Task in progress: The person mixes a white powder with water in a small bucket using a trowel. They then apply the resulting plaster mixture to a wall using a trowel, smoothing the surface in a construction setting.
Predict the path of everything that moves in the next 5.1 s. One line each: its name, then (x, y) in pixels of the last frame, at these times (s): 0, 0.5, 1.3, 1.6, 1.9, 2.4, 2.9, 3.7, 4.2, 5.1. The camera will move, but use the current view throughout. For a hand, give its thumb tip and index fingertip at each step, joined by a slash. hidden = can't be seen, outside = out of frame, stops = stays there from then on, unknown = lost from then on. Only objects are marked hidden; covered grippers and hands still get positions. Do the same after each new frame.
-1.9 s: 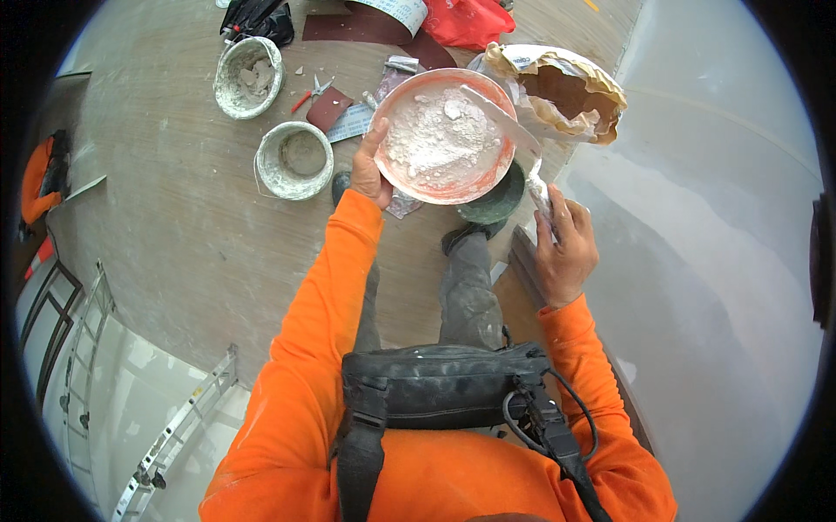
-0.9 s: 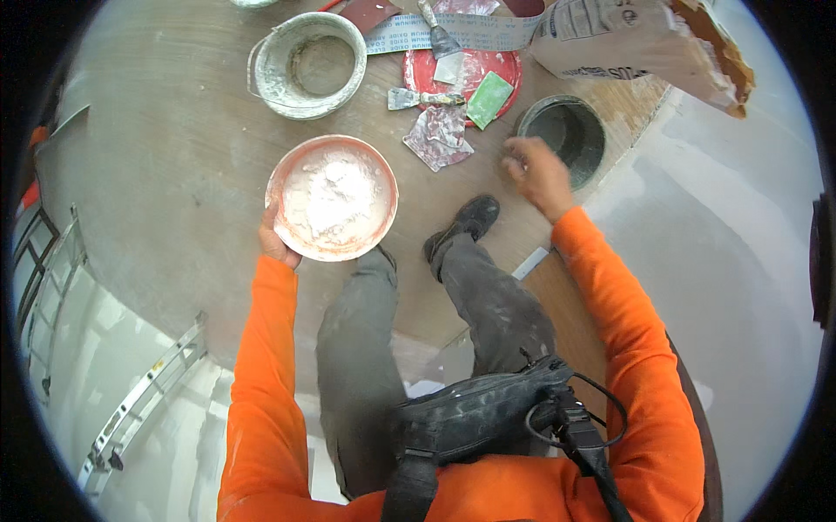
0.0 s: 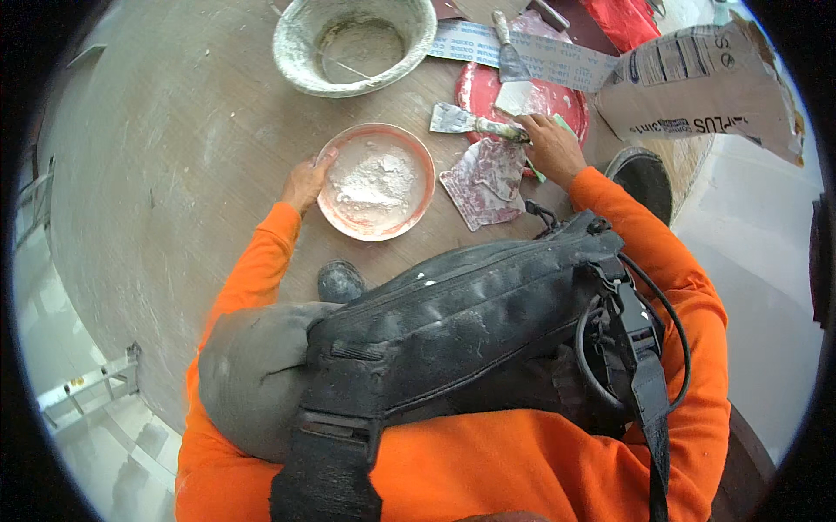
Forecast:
orange plastic mixing bowl: (375, 181) (376, 182) (378, 165) (379, 166) (398, 157) (400, 166) (400, 166) (411, 162) stops
putty knife with black and yellow handle: (478, 124) (476, 115) (408, 194) (421, 145) (425, 144) (439, 180) (426, 141) (429, 165) (417, 159) (452, 163)
left hand: (336, 156)/(324, 160) (342, 213)/(332, 202) (336, 177)/(351, 177) (338, 177)/(354, 174) (369, 182)/(381, 177) (321, 199)/(317, 185) (299, 204)/(297, 201) (389, 194)/(379, 179) (380, 183)/(378, 167) (383, 188)/(383, 171)
right hand: (527, 145)/(521, 121) (507, 132)/(506, 117) (425, 211)/(413, 192) (424, 152)/(428, 132) (418, 157)/(420, 137) (446, 202)/(431, 180) (418, 146)/(426, 134) (423, 179)/(423, 159) (417, 167)/(400, 150) (432, 173)/(442, 163)

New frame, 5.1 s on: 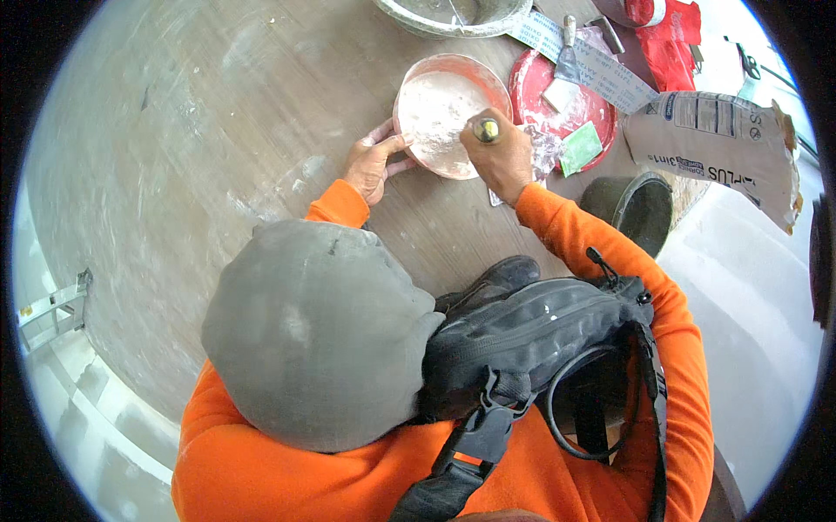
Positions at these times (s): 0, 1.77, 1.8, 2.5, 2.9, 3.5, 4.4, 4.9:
orange plastic mixing bowl: (453, 116) (445, 115) (445, 115) (447, 115) (449, 119) (451, 100) stops
putty knife with black and yellow handle: (481, 132) (441, 162) (449, 163) (452, 150) (475, 136) (455, 107) (464, 131) (467, 121)
left hand: (410, 135)/(405, 121) (393, 135)/(389, 119) (394, 135)/(389, 120) (396, 136)/(393, 118) (401, 138)/(397, 123) (397, 100)/(394, 90) (407, 117)/(392, 110) (404, 115)/(391, 106)
right hand: (465, 134)/(475, 129) (454, 172)/(428, 156) (460, 168)/(433, 151) (453, 164)/(446, 143) (460, 133)/(474, 133) (457, 122)/(442, 100) (480, 137)/(455, 124) (475, 133)/(459, 115)

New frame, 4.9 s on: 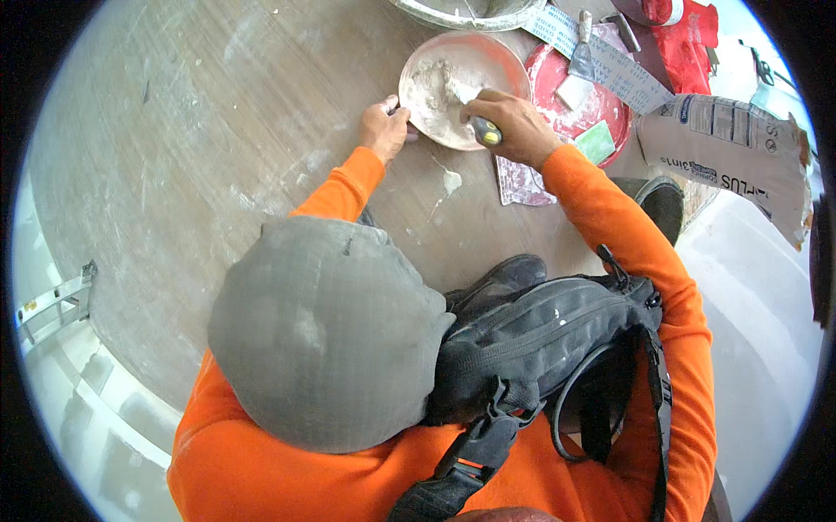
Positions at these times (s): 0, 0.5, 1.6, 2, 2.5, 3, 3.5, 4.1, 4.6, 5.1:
orange plastic mixing bowl: (464, 90) (464, 99) (459, 105) (462, 105) (466, 90) (464, 105) stops
putty knife with black and yellow handle: (475, 116) (468, 78) (463, 124) (480, 112) (464, 81) (467, 93) (490, 100) (474, 115) (483, 103) (462, 161)
left hand: (410, 108)/(396, 98) (407, 117)/(406, 93) (410, 132)/(404, 115) (399, 108)/(400, 100) (409, 105)/(409, 98) (403, 98)/(403, 89) (405, 100)/(401, 89) (405, 104)/(395, 92) (402, 116)/(396, 106) (406, 105)/(396, 97)
right hand: (483, 129)/(468, 110) (464, 85)/(452, 63) (461, 137)/(456, 124) (474, 128)/(464, 116) (466, 90)/(458, 78) (472, 104)/(454, 91) (487, 111)/(476, 98) (476, 125)/(467, 114) (477, 105)/(472, 100) (471, 154)/(452, 142)

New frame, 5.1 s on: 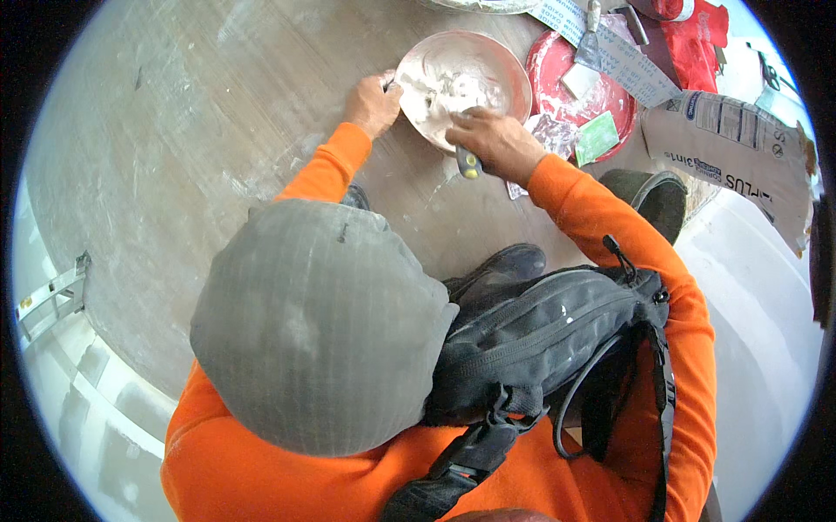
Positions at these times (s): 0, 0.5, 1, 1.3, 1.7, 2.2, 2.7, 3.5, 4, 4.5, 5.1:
putty knife with black and yellow handle: (462, 146) (455, 141) (472, 57) (455, 136) (467, 71) (448, 142) (486, 76) (454, 151) (489, 98) (483, 68) (488, 60)
left hand: (404, 88)/(394, 80) (402, 111)/(407, 112) (406, 97)/(404, 89) (393, 90)/(384, 78) (406, 109)/(403, 96) (397, 92)/(392, 90) (400, 101)/(411, 121) (396, 106)/(406, 111) (405, 121)/(409, 115) (418, 133)/(426, 125) (409, 124)/(413, 114)
right hand: (471, 139)/(452, 126) (461, 137)/(443, 129) (465, 71)/(458, 57) (459, 141)/(442, 130) (469, 86)/(454, 71) (454, 140)/(439, 133) (487, 94)/(477, 79) (456, 148)/(439, 137) (481, 106)/(484, 90) (467, 70)/(473, 71) (484, 72)/(478, 56)

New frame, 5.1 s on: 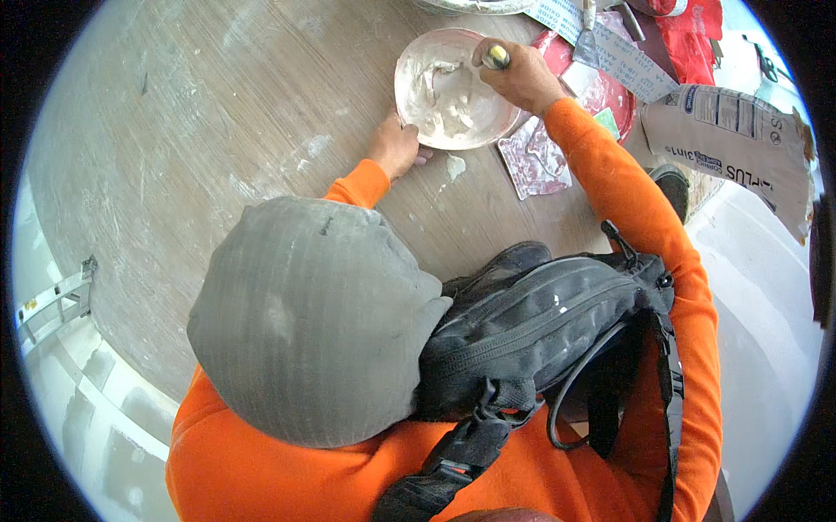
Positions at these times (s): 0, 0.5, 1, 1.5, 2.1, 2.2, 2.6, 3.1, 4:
orange plastic mixing bowl: (460, 89) (458, 89) (455, 89) (454, 83) (432, 67) (432, 67) (435, 80) (336, 160) (85, 423)
putty knife with black and yellow handle: (491, 59) (462, 94) (467, 78) (483, 83) (436, 126) stops
large dusty maroon sandpaper sheet: (532, 166) (532, 166) (532, 166) (532, 166) (532, 166) (532, 166) (549, 158) (687, 254) hidden
small worn maroon sandpaper piece: (545, 149) (545, 149) (545, 149) (545, 149) (545, 149) (545, 149) (570, 149) hidden hidden
left hand: (414, 125)/(418, 115) (410, 123)/(418, 118) (411, 123)/(419, 123) (403, 115)/(412, 112) (386, 160)/(384, 147) (386, 139)/(385, 134) (390, 113)/(384, 109) (288, 247)/(292, 225) (136, 471)/(131, 453)
right hand: (487, 72)/(480, 56) (460, 111)/(448, 99) (453, 85)/(464, 86) (473, 99)/(464, 83) (591, 133)/(570, 110) (561, 143)/(532, 123) (587, 147)/(578, 140) (698, 268)/(697, 246) unknown

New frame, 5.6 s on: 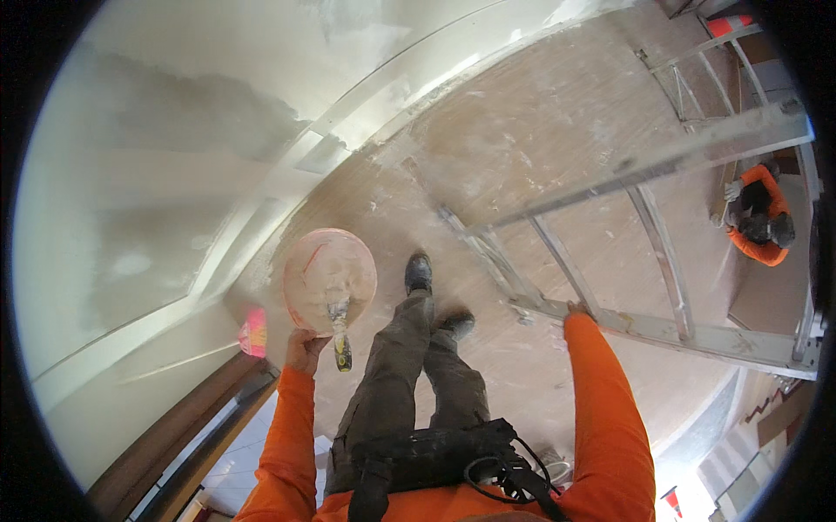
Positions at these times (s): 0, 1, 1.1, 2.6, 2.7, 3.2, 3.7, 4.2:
orange plastic mixing bowl: (329, 282) (445, 123) (448, 120) (482, 137) stops
large dusty maroon sandpaper sheet: hidden (483, 210) (486, 194) (475, 129) (476, 128) (443, 180) (450, 181) (442, 185)
small worn maroon sandpaper piece: hidden (487, 192) (489, 177) (510, 145) (513, 150) (491, 152) (487, 149) (483, 145)
aluminium ladder: (647, 248) (633, 415) stops
left hand: (309, 332)/(314, 318) (402, 156)/(405, 156) (411, 148)/(414, 147) (470, 119)/(471, 120) (470, 117)/(473, 118) (456, 167)/(453, 162) (456, 171)/(458, 158) (452, 177)/(452, 172)
right hand: (568, 323)/(575, 302) (473, 250)/(488, 245) (486, 219)/(500, 219) (522, 148)/(527, 142) (523, 151)/(529, 144) (498, 146)/(500, 142) (467, 147)/(469, 144) (493, 143)/(492, 136)

